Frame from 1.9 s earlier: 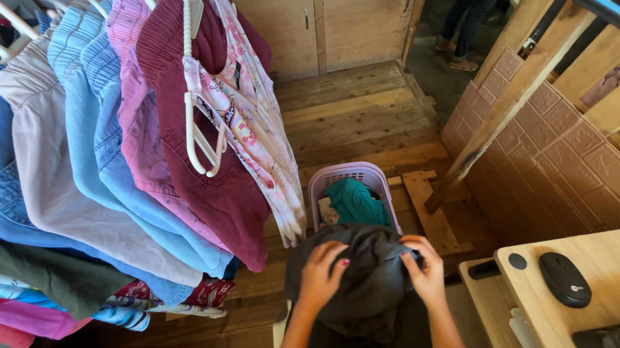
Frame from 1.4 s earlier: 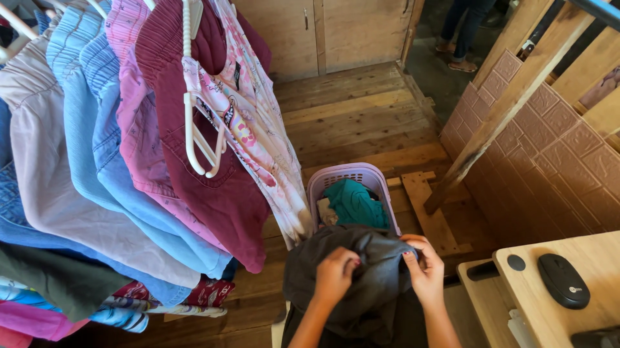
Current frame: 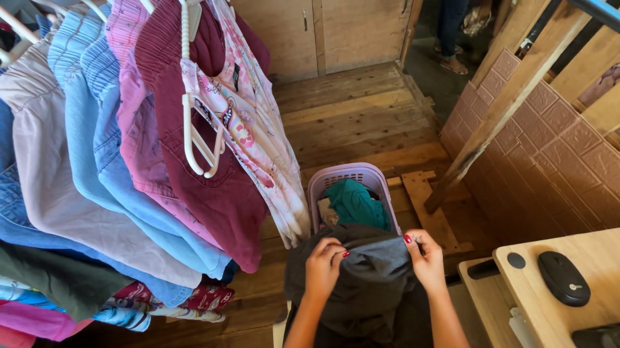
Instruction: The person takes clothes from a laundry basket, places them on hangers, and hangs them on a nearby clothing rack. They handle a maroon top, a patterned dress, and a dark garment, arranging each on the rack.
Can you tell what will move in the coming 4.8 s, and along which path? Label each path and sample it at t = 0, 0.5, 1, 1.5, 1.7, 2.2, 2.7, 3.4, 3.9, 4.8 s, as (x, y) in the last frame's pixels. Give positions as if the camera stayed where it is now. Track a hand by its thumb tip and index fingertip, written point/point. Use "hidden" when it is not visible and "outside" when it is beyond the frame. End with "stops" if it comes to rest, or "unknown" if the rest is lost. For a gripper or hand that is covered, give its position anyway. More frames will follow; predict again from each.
left hand: (342, 250)/(345, 252) (336, 246)/(338, 252) (330, 247)/(333, 252) (360, 257)/(361, 257) (341, 248)/(345, 249) (354, 261)/(356, 247) (328, 251)/(331, 243) (330, 284)/(335, 281) (344, 279)/(338, 263) (328, 261)/(341, 245)
right hand: (407, 238)/(404, 239) (373, 257)/(374, 249) (376, 253)/(375, 253) (401, 236)/(397, 239) (410, 232)/(406, 235) (382, 248)/(378, 237) (385, 244)/(382, 239) (398, 293)/(391, 285) (375, 274)/(374, 272) (413, 230)/(403, 225)

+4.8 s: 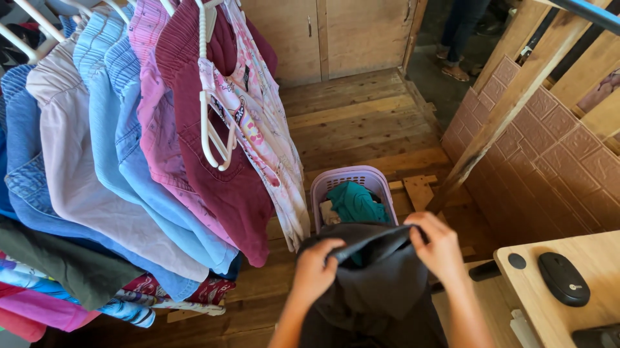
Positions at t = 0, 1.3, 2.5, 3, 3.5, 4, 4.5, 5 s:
dark gray garment: (368, 280) (345, 246) (363, 286) stops
left hand: (330, 258)/(344, 243) (288, 186)/(314, 172) (353, 274)/(353, 265) (368, 260)/(363, 251) (345, 243)/(347, 253) (334, 239)/(334, 236) (364, 258)/(372, 250) (352, 242)/(352, 253)
right hand: (414, 229)/(404, 223) (434, 178)/(418, 162) (367, 275)/(362, 265) (379, 252)/(377, 251) (397, 242)/(394, 235) (378, 260)/(377, 261) (392, 251)/(389, 250) (386, 254)/(386, 245)

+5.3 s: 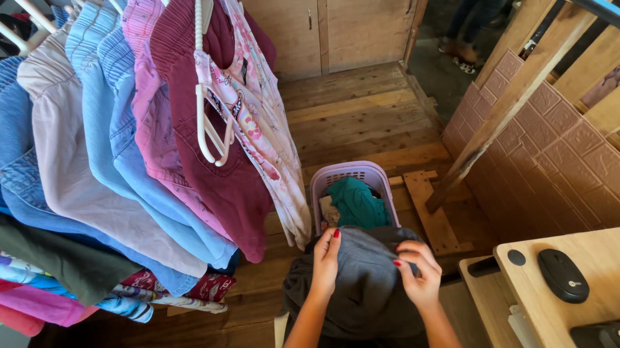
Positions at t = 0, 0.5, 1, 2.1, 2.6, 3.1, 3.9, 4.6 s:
dark gray garment: (362, 284) (362, 285) (361, 284) (366, 290) stops
left hand: (337, 233)/(342, 242) (349, 243)/(355, 250) (344, 243)/(350, 248) (376, 262)/(375, 267) (381, 284)/(382, 285) (343, 273)/(340, 284) (382, 260)/(382, 243) (376, 257)/(376, 252)
right hand: (396, 258)/(396, 260) (380, 267)/(371, 257) (375, 260)/(374, 261) (383, 272)/(384, 262) (400, 272)/(401, 274) (390, 276)/(400, 270) (384, 259)/(385, 248) (380, 263)/(380, 239)

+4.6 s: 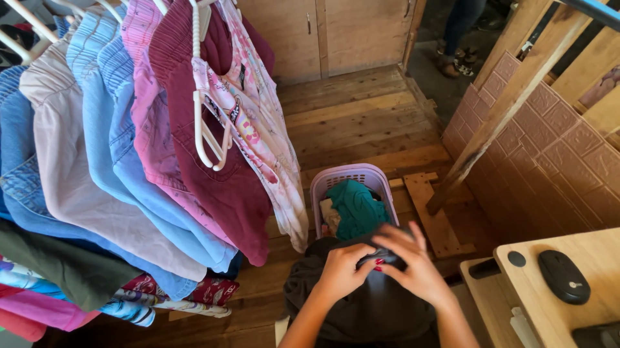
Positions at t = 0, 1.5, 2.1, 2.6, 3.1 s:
dark gray garment: (368, 296) (379, 282) (373, 273) (366, 278) (382, 117)
left hand: (376, 259)/(376, 254) (329, 271)/(325, 255) (303, 258)/(288, 260) (293, 265)/(296, 268) (263, 23)/(271, 19)
right hand: (380, 265)/(379, 241) (459, 215)/(454, 210) (457, 204)/(454, 203) (448, 243)/(432, 232) (560, 39)/(568, 17)

